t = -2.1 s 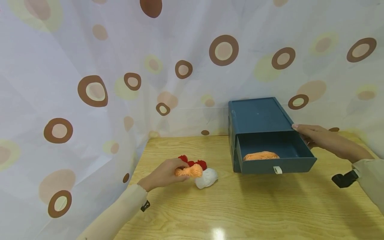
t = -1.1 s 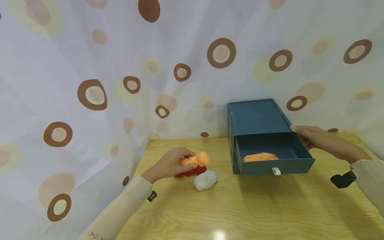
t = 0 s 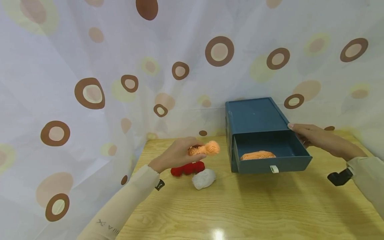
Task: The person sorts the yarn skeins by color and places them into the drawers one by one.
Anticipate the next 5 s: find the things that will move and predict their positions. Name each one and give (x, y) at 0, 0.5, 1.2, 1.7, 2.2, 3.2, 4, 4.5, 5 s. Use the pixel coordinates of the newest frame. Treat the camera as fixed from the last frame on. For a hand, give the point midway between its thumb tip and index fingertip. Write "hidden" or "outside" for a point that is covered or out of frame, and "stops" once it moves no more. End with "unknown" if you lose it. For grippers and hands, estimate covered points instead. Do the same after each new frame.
orange yarn skein with pinched middle: (204, 149) (210, 145) (217, 141) (224, 139) (231, 138) (248, 136) (262, 138) (269, 140) (270, 146)
left hand: (209, 152) (214, 147) (220, 144) (226, 142) (234, 142) (248, 140) (261, 141) (265, 143) (263, 150)

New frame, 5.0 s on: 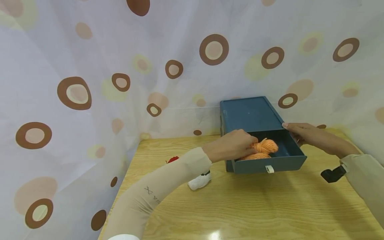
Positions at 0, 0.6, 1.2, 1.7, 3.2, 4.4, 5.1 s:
orange yarn skein with pinched middle: (265, 147) (263, 148) (255, 145) stops
blue top drawer: (267, 158) (267, 158) (267, 158) (267, 158) (267, 158) (266, 157) (262, 147)
left hand: (257, 150) (256, 148) (258, 145) (261, 168) (273, 180) (275, 170) (270, 157)

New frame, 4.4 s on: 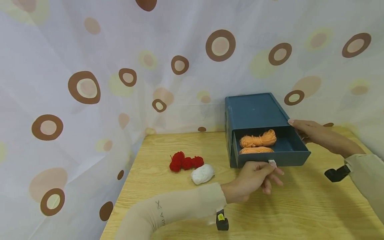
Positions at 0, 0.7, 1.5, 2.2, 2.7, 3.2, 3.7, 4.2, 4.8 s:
blue top drawer: (271, 153) (267, 144) (264, 139) (261, 136) stops
left hand: (280, 166) (275, 154) (271, 147) (268, 142) (268, 141) (268, 146) (264, 157) (262, 155) (264, 154)

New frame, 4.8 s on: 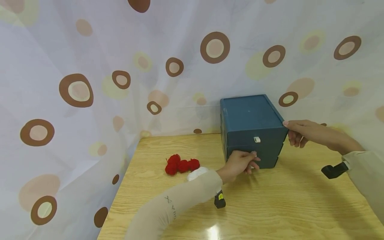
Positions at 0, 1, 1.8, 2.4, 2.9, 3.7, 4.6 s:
blue middle drawer: (256, 150) (258, 157) (262, 167) stops
left hand: (260, 155) (264, 166) (271, 183) (271, 188) (261, 211) (220, 180) (193, 158)

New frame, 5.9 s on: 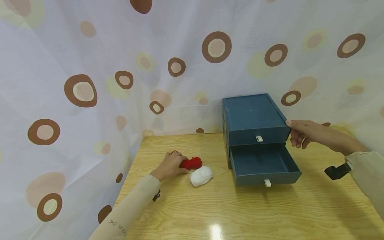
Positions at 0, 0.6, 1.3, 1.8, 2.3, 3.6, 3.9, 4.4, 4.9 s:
red yarn skein: (190, 164) (190, 163) (190, 162) (191, 160) (192, 160) (199, 161) (202, 160) (207, 160) (215, 160)
left hand: (193, 164) (194, 163) (194, 162) (196, 160) (198, 159) (204, 160) (206, 159) (211, 160) (218, 159)

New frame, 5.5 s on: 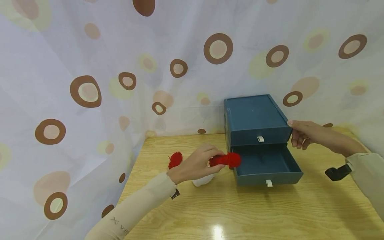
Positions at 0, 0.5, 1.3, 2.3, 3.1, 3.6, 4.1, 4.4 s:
red yarn skein: (225, 160) (233, 161) (247, 163) (263, 165) (260, 170) (257, 171) stops
left hand: (227, 161) (234, 162) (248, 163) (260, 165) (258, 170) (254, 164) (237, 160) (227, 159)

